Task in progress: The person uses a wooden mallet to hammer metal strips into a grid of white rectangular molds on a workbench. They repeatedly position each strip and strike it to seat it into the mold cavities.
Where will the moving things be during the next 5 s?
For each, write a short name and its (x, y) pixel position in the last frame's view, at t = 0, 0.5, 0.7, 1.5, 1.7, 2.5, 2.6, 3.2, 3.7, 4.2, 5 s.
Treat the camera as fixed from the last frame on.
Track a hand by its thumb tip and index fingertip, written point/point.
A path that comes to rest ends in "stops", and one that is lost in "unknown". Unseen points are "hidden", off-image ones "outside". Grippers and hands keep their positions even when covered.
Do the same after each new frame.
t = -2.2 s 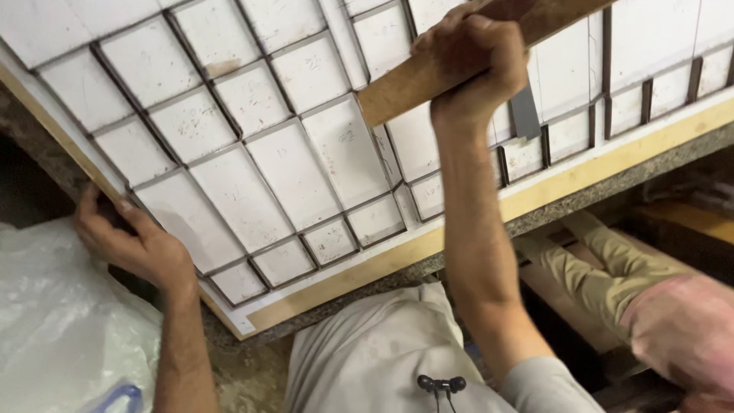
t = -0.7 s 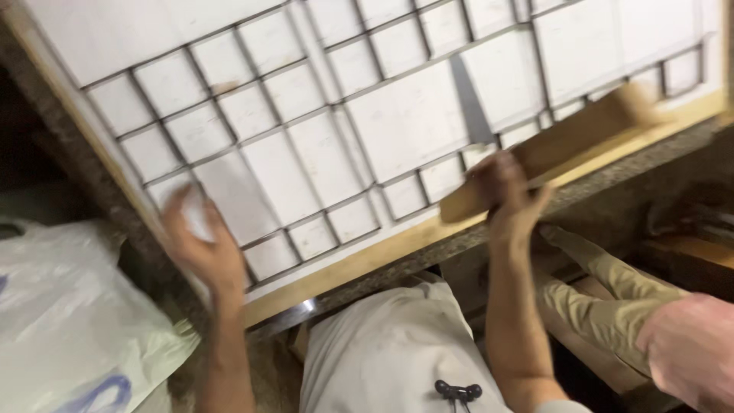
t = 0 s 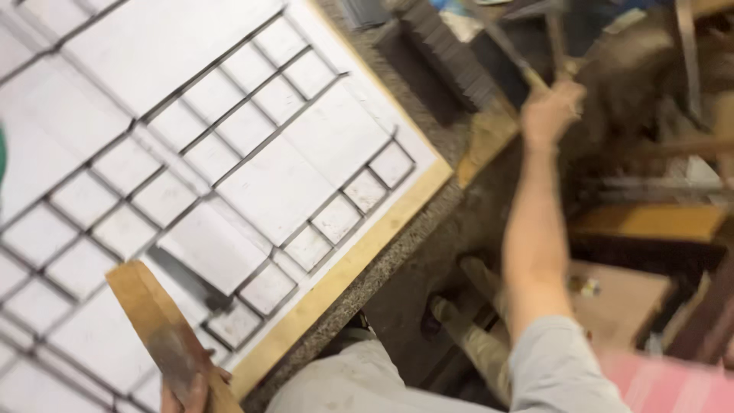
wooden mallet block with red stain: (170, 344) outside outside outside outside outside outside outside outside outside outside
steel hammer with wooden handle: (559, 57) (452, 125) (407, 153) (68, 368) outside (9, 330) (11, 322) (51, 356) (37, 363) outside (11, 350)
left hand: (208, 358)/(187, 329) (65, 410)/outside outside outside outside outside outside outside (2, 381)/outside outside outside

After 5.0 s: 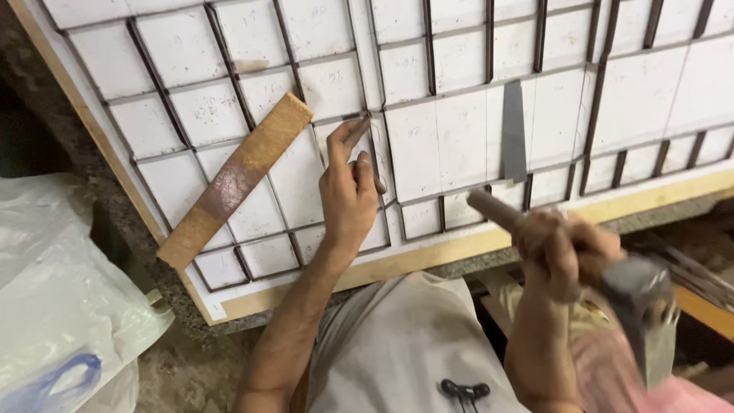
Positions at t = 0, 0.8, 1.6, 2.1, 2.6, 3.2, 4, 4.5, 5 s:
wooden mallet block with red stain: (234, 181) (234, 181) (196, 127) (191, 119) (185, 107) (200, 109) (189, 117) (222, 125) (222, 125)
steel hammer with wooden handle: (568, 252) (535, 229) (508, 86) (487, 56) (514, 59) (501, 61) (493, 56) (577, 211) (570, 205)
left hand: (365, 156)/(357, 125) (378, 147)/(369, 119) (208, 128)/(182, 110) (205, 117)/(185, 103) (202, 116)/(182, 103) (201, 121)/(186, 107) (199, 116)/(179, 104) (340, 137)/(330, 105) (354, 140)/(351, 109)
right hand: (559, 232)/(555, 252) (516, 215)/(512, 202) (521, 54)/(509, 103) outside/(483, 12) (564, 28)/(526, 34) (557, 24)/(522, 53) (547, 13)/(521, 43) (586, 185)/(575, 208) (572, 183)/(576, 208)

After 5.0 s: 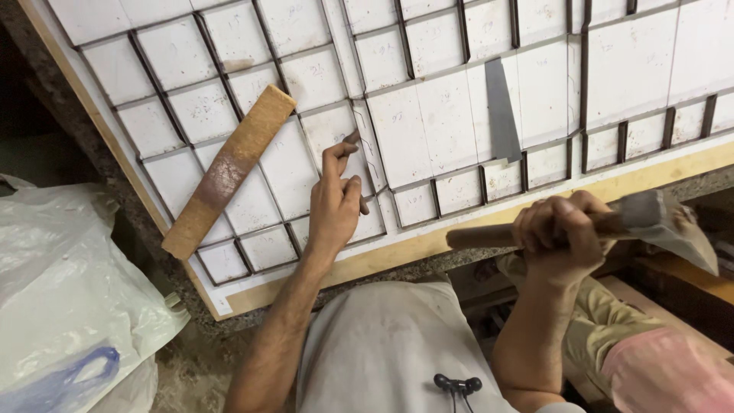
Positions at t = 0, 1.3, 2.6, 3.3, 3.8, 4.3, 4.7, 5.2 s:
wooden mallet block with red stain: (228, 172) (464, 275) (618, 238) (617, 221) (613, 213) (607, 195) (599, 194) (547, 199)
steel hammer with wooden handle: (568, 227) (681, 220) (685, 276) stops
left hand: (352, 177)/(348, 149) (461, 281)/(426, 239) (442, 215)/(427, 208) (440, 208)/(436, 200) (441, 208)/(435, 200) (439, 211)/(439, 200) (439, 209)/(436, 199) (439, 216)/(442, 208)
right hand: (562, 206)/(569, 231) (645, 202)/(662, 190) (624, 264)/(614, 221) (644, 250)/(629, 210) (641, 251)/(635, 196) (643, 234)/(637, 175) (636, 228)/(637, 169) (577, 209)/(580, 176)

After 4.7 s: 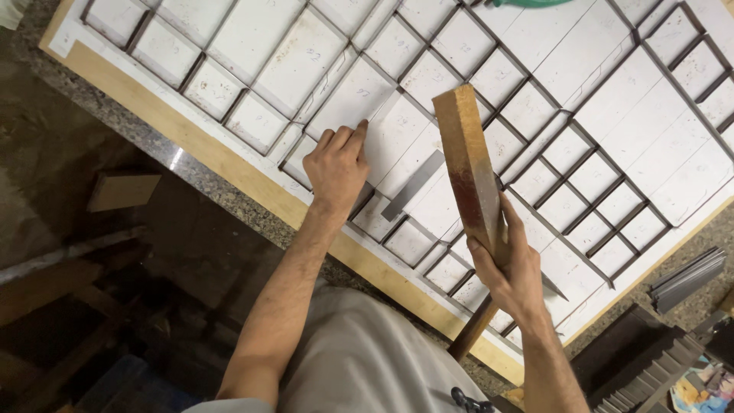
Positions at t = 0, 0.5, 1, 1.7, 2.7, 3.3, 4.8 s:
wooden mallet block with red stain: (474, 184) (446, 130) (433, 157) (380, 156) (502, 212) (514, 218) (470, 153)
flat metal strip: (413, 185) (413, 185) (413, 185) (413, 185) (412, 163) (410, 129) (417, 139)
flat metal strip: (376, 114) (375, 115) (371, 122) (356, 95) stops
left hand: (356, 139)/(363, 121) (353, 139)/(361, 130) (358, 135)/(341, 117) (209, 136)/(187, 120) (396, 187)/(392, 165) (393, 148)/(397, 134) (398, 150)/(404, 141)
right hand: (478, 244)/(504, 200) (452, 192)/(473, 148) (443, 209)/(456, 172) (412, 216)/(413, 178) (496, 257)/(521, 213) (509, 270)/(534, 230) (478, 204)/(494, 162)

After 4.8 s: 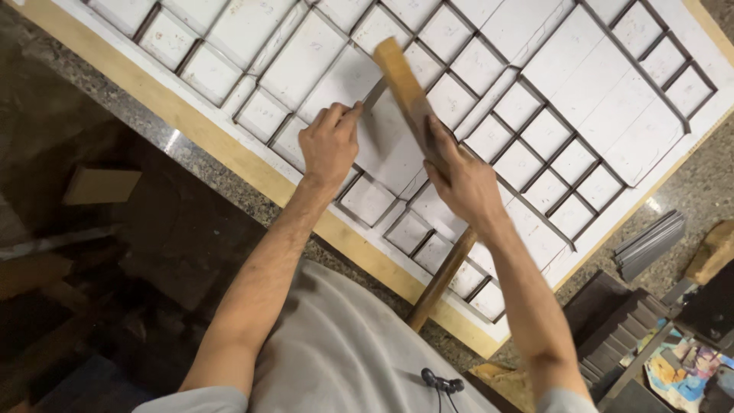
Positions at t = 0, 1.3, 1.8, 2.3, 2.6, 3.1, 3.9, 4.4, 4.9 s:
wooden mallet block with red stain: (420, 115) (565, 132) (570, 132) (572, 131) (575, 131) (574, 132) (494, 122) (450, 107) (417, 122)
flat metal strip: (367, 101) (380, 87) (382, 84) (383, 84) (386, 81) (415, 137) stops
left hand: (354, 117)/(358, 108) (352, 109)/(350, 95) (355, 112)/(347, 98) (355, 115)/(345, 99) (354, 114)/(343, 98) (351, 115)/(338, 101) (321, 133)/(312, 118) (320, 141)/(313, 126) (318, 140)/(312, 126)
right hand: (431, 168)/(442, 122) (577, 191)/(549, 169) (580, 189)/(545, 172) (581, 189)/(551, 176) (584, 188)/(554, 176) (588, 183)/(553, 163) (496, 178)/(515, 136) (460, 155)/(466, 117) (446, 164)/(435, 130)

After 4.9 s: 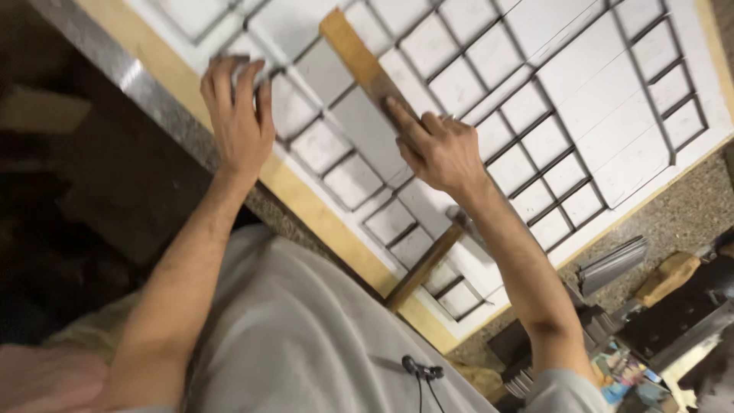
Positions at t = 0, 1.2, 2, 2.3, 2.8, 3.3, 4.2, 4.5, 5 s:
wooden mallet block with red stain: (378, 86) (421, 137) (407, 103) (469, 168) (469, 258) (505, 357) outside outside outside
steel hammer with wooden handle: (432, 257) (432, 257) (432, 257) (432, 257) (432, 257) (432, 257) outside outside outside
left hand: (265, 84)/(260, 65) (262, 78)/(256, 61) (256, 69)/(251, 54) (278, 77)/(279, 59) (325, 66)/(335, 54) (363, 213)/(371, 202) (580, 374)/(575, 344) outside/(588, 412) (635, 403)/(624, 384)
right hand: (404, 143)/(395, 100) (445, 186)/(450, 138) (422, 173)/(428, 131) (486, 221)/(466, 195) (417, 300)/(401, 317) (471, 383)/(515, 373) outside outside outside

